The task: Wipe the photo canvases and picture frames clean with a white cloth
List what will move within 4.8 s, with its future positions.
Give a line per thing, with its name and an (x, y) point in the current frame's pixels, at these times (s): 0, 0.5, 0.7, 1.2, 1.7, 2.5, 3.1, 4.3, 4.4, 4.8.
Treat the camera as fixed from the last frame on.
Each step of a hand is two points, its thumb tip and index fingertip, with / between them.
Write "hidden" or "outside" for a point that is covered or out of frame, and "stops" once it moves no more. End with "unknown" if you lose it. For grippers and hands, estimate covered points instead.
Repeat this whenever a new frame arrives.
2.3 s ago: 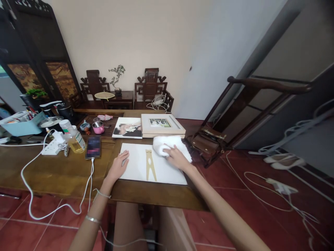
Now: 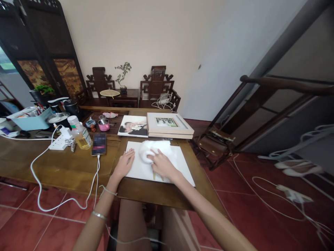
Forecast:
white cloth: (154, 150) (164, 145) (181, 153) (178, 152) (185, 178) (171, 172) (162, 155) (153, 160) (156, 149) (141, 156)
left hand: (135, 156)/(138, 152) (134, 157)/(137, 153) (134, 157)/(137, 153) (136, 159)/(137, 153) (136, 158)/(137, 152) (135, 157)/(136, 151) (135, 157)/(136, 150) (133, 156)/(137, 151) (131, 154)/(134, 148) (127, 152)/(128, 146)
right hand: (154, 164)/(145, 160) (161, 151)/(154, 148) (180, 169)/(170, 164) (179, 165)/(168, 161) (194, 201)/(176, 194) (172, 193)/(157, 185) (158, 173)/(148, 165) (158, 177)/(147, 172) (152, 161)/(145, 155) (145, 169)/(136, 166)

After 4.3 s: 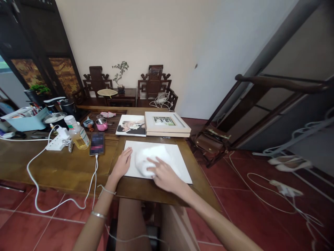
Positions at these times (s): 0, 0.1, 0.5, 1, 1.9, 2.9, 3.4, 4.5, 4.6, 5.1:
white cloth: (151, 158) (154, 148) (139, 155) (186, 163) (178, 163) (177, 173) (187, 147) (177, 173) stops
black bridal photo canvas with white back: (156, 161) (156, 161) (156, 161) (153, 161) (151, 162) (146, 164) hidden (125, 164) (126, 162) (127, 135)
white couple portrait canvas: (131, 125) (131, 125) (131, 125) (131, 125) (131, 125) (131, 125) (131, 125) (131, 124) (131, 122) (129, 113)
left hand: (131, 155)/(135, 150) (129, 153)/(132, 148) (125, 151)/(126, 145) (129, 155)/(128, 148) (118, 154)/(119, 148) (128, 189)/(128, 181) unknown
right hand: (156, 176)/(145, 170) (150, 160)/(143, 154) (143, 167)/(134, 165) (189, 181)/(178, 176) (180, 184)/(169, 179) (165, 148)/(161, 150) (181, 151)/(184, 154) (134, 135)/(127, 129) (133, 131)/(125, 126) (137, 116)/(134, 117)

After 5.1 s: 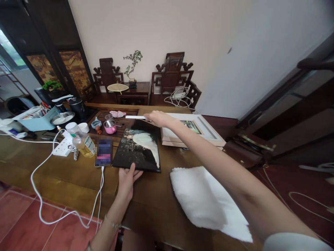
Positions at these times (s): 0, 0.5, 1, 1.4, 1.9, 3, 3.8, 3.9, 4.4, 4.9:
white cloth: (206, 201) (206, 201) (206, 201) (206, 201) (206, 201) (206, 201) (200, 186) (197, 185) (204, 194) (225, 187)
white couple portrait canvas: (141, 117) (144, 126) (143, 130) (146, 128) stops
pale picture frame with green garden wedding photo: (189, 127) (189, 127) (189, 127) (189, 127) (186, 126) (196, 120) (143, 177) (140, 182) (136, 186) (135, 187)
left hand: (136, 162)/(131, 162) (138, 147)/(138, 149) (142, 145)/(143, 144) (141, 139)/(141, 142) (140, 137)/(142, 141) (170, 121)/(165, 119) (109, 185)/(111, 180) (108, 192)/(110, 187) (103, 197)/(106, 190) (103, 197)/(107, 190)
right hand: (151, 120)/(147, 121) (145, 135)/(140, 130) (144, 144)/(140, 142) (164, 130)/(161, 126) (210, 137)/(208, 138) (223, 130)/(223, 133) (208, 181)/(217, 182) (210, 181)/(215, 181) (226, 205)/(228, 197) (235, 194)/(228, 185)

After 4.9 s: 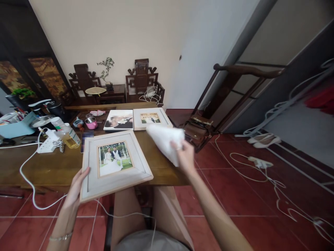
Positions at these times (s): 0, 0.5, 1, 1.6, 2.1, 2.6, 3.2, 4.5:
white cloth: (166, 142) (173, 126) (161, 141) (159, 138) (161, 133) (162, 146) (157, 134) (160, 147)
pale picture frame with green garden wedding photo: (115, 159) (134, 155) (138, 147) (138, 146) (141, 149) stops
left hand: (91, 169)/(93, 166) (115, 158)/(116, 158) (118, 148)/(116, 147) (118, 148)/(118, 147) (121, 152)/(120, 142) (122, 152)/(125, 142) stops
right hand: (171, 144)/(169, 141) (180, 145)/(169, 134) (163, 153)/(152, 146) (160, 147)/(151, 142) (162, 142)/(153, 136) (162, 159)/(150, 155) (153, 145)/(147, 140) (162, 160)/(150, 154)

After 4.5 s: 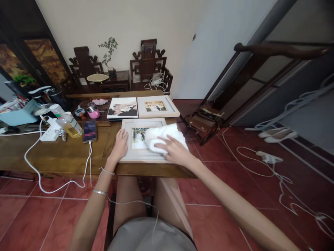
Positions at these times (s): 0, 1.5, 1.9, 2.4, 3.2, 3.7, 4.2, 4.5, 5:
white cloth: (165, 138) (160, 147) (165, 147) (141, 118) (177, 145) (166, 120) (170, 150) (160, 121) (168, 152)
right hand: (167, 152)/(154, 145) (156, 163)/(144, 158) (164, 164)/(152, 158) (144, 130)/(134, 125) (180, 157)/(162, 154) (162, 129)/(155, 124) (167, 164)/(153, 159) (156, 134)/(148, 128) (167, 166)/(151, 161)

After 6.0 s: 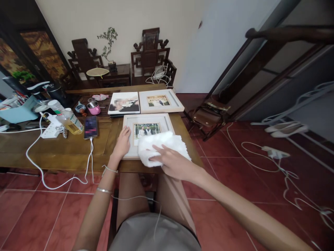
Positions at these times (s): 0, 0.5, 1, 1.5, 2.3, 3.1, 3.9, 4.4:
white cloth: (163, 147) (160, 117) (154, 142) (151, 127) (146, 131) (152, 145) (163, 108) (157, 113)
left hand: (127, 139)/(133, 130) (127, 139)/(133, 130) (129, 137)/(132, 129) (129, 136)/(131, 128) (126, 132)/(129, 124) (127, 138)/(135, 130) stops
right hand: (167, 163)/(148, 159) (156, 131)/(146, 126) (157, 156)/(141, 152) (147, 140)/(136, 136) (138, 145)/(130, 143) (152, 163)/(138, 159) (162, 125)/(153, 117) (157, 123)/(148, 121)

